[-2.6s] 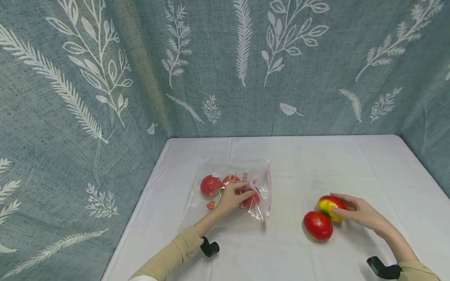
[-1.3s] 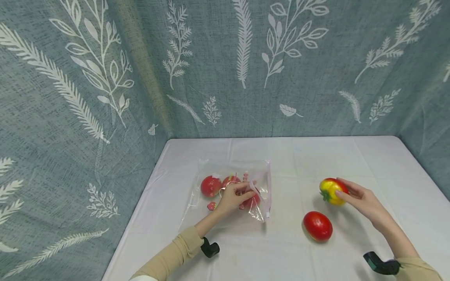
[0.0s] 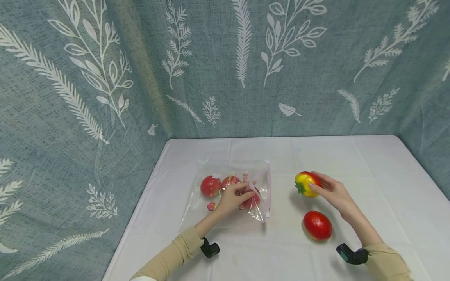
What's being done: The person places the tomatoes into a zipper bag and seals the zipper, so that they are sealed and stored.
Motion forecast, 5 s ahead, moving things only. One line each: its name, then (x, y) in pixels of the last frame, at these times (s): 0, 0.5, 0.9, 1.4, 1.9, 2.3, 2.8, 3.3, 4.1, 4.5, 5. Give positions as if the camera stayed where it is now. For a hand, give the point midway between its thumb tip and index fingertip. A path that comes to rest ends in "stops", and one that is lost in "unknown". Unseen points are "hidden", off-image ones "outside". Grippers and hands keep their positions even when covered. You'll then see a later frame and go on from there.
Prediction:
red and yellow tomato: (308, 184) (296, 184) (289, 183) (280, 185) (273, 187) (271, 187) (268, 188) (263, 189) (259, 188) (258, 187) (255, 184)
right hand: (299, 176) (287, 176) (281, 175) (271, 177) (263, 180) (261, 180) (257, 181) (252, 182) (249, 182) (247, 181) (244, 180)

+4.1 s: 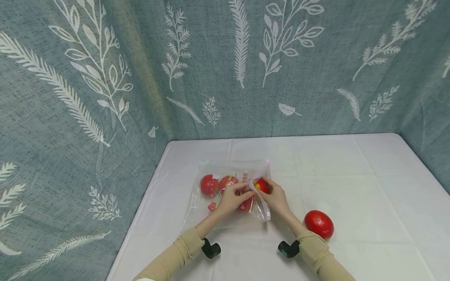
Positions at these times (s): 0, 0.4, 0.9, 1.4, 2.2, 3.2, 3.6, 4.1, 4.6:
right hand: (249, 182) (248, 181) (245, 180) (245, 180) (250, 181) (257, 179) (262, 178) (270, 175) (279, 178)

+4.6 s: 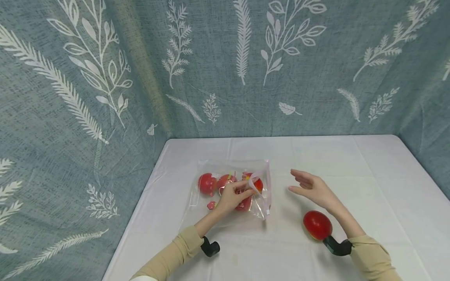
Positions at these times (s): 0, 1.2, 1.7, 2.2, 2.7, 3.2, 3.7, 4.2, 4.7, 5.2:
red and yellow tomato: (318, 225) (318, 225) (318, 225) (317, 226) (317, 225) (317, 224) (317, 224) (317, 219) (315, 211) (314, 206)
right hand: (280, 178) (301, 197) (304, 210) (304, 215) (304, 215) unknown

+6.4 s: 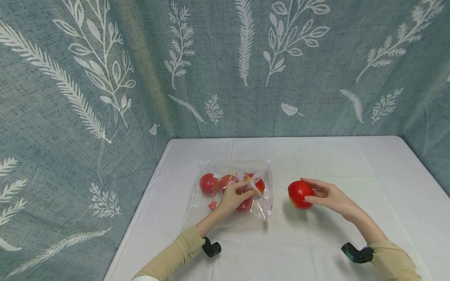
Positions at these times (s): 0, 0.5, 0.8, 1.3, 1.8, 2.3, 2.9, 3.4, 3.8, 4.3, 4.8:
red and yellow tomato: (302, 194) (295, 193) (289, 193) (286, 192) (281, 193) (278, 193) (276, 192) (274, 194) (271, 193) (266, 195) (262, 196)
right hand: (292, 187) (285, 186) (280, 186) (277, 186) (272, 186) (269, 186) (267, 185) (266, 187) (263, 186) (258, 188) (254, 190)

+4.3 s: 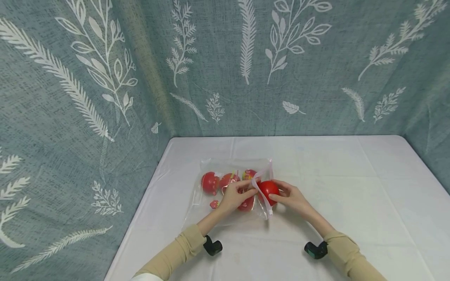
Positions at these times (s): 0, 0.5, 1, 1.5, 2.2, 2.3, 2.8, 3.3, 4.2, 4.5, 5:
red and yellow tomato: (269, 193) (264, 194) (263, 194) (259, 194) (255, 195) stops
right hand: (260, 186) (256, 188) (255, 188) (250, 187) (247, 186) (246, 186) (245, 187) (245, 187) (262, 178) (270, 167) (267, 159)

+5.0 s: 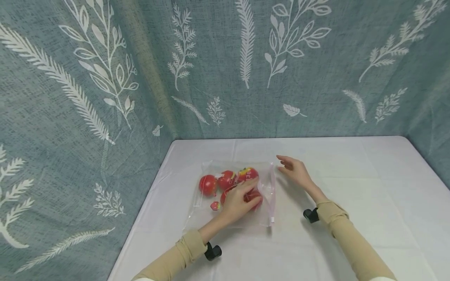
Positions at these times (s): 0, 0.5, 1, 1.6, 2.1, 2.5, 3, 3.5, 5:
clear zipper bag: (232, 194) (232, 195) (232, 195) (232, 193) (239, 181) (263, 159) (280, 168) (281, 172) (282, 179)
red and yellow tomato: (248, 176) (248, 176) (248, 176) (248, 176) (254, 169) (272, 155) (303, 165) (297, 175) (293, 181)
red and yellow tomato: (253, 199) (253, 199) (253, 199) (253, 199) (248, 183) (251, 163) (276, 176) (274, 184) (273, 187)
left hand: (251, 187) (258, 201) (267, 221) (262, 213) (249, 195) (226, 157) (224, 130) (228, 136) (228, 143)
right hand: (267, 161) (264, 164) (262, 165) (262, 164) (269, 158) (289, 141) (317, 136) (319, 144) (227, 142)

